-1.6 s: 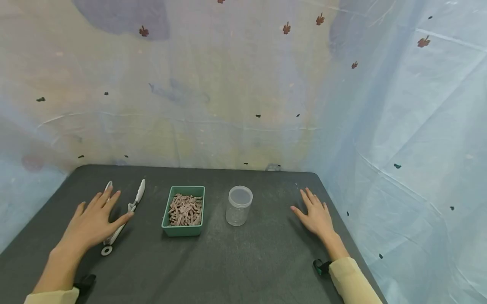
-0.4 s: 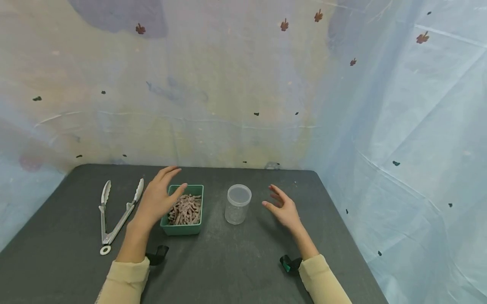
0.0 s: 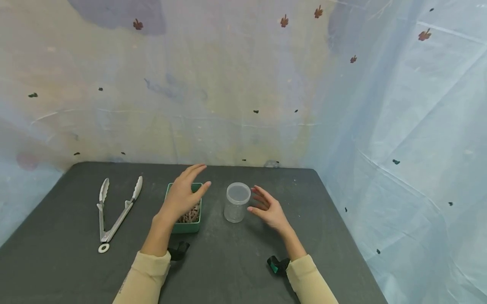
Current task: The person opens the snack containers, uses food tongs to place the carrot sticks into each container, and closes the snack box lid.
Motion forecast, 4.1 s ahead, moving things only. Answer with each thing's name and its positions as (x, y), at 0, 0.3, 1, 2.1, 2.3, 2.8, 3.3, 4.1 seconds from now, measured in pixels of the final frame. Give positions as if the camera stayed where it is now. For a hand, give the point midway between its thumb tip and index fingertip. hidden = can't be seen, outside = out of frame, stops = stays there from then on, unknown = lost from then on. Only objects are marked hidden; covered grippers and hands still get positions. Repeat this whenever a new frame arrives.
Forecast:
left hand: (204, 175) (221, 179) (236, 193) stops
right hand: (248, 198) (241, 200) (238, 200) stops

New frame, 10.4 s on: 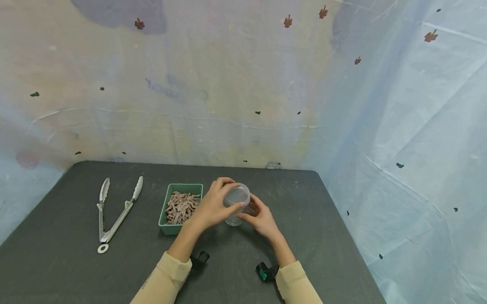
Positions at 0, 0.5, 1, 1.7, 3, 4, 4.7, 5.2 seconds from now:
round translucent plastic lid: (237, 194) (232, 200) (224, 218) (224, 245) (221, 258) stops
left hand: (239, 196) (233, 202) (226, 219) (225, 250) (225, 258) (187, 197) (119, 182) (111, 197)

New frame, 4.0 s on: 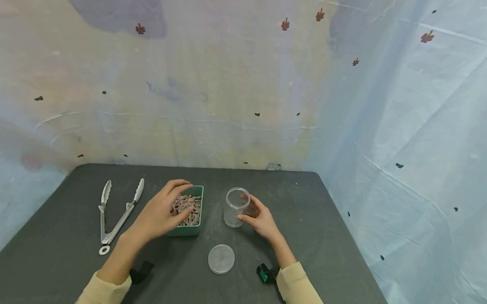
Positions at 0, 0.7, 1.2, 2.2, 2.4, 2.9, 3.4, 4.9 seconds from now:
metal tongs with white tips: (116, 215) (116, 215) (116, 215) (116, 215) (115, 213) (113, 212) (114, 202) (149, 204)
left hand: (188, 198) (120, 184) (113, 199) (111, 212) (108, 211) (105, 207) (107, 195) (145, 203)

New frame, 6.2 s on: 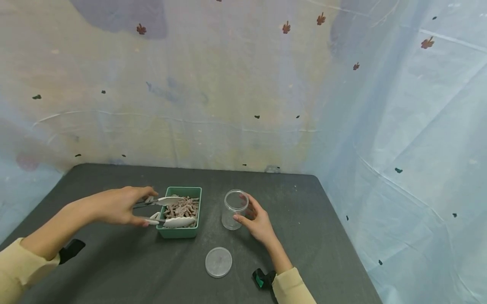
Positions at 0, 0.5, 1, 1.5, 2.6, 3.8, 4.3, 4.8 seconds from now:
metal tongs with white tips: (151, 211) (149, 212) (149, 212) (145, 212) (143, 205) (156, 189) (174, 182) (195, 180)
bunch of pinkish-brown snack sticks: hidden hidden (181, 211) (180, 209) (183, 197) (197, 183) (216, 178) (234, 178)
left hand: (152, 212) (150, 214) (149, 215) (145, 215) (140, 204) (152, 189) (170, 182) (191, 181)

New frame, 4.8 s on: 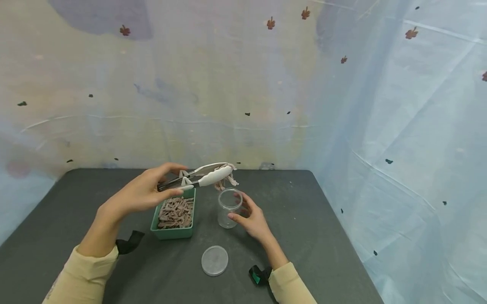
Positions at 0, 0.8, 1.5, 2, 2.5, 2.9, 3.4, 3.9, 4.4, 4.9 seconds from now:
metal tongs with white tips: (185, 181) (198, 190) (197, 194) (196, 195) (193, 196) (187, 194) (164, 194) (144, 201) (140, 210) (147, 209)
bunch of pinkish-brown snack sticks: (225, 177) (232, 188) (231, 193) (230, 194) (225, 219) stops
left hand: (181, 182) (194, 189) (194, 194) (193, 197) (189, 197) (184, 194) (161, 195) (143, 203) (140, 209) (146, 206)

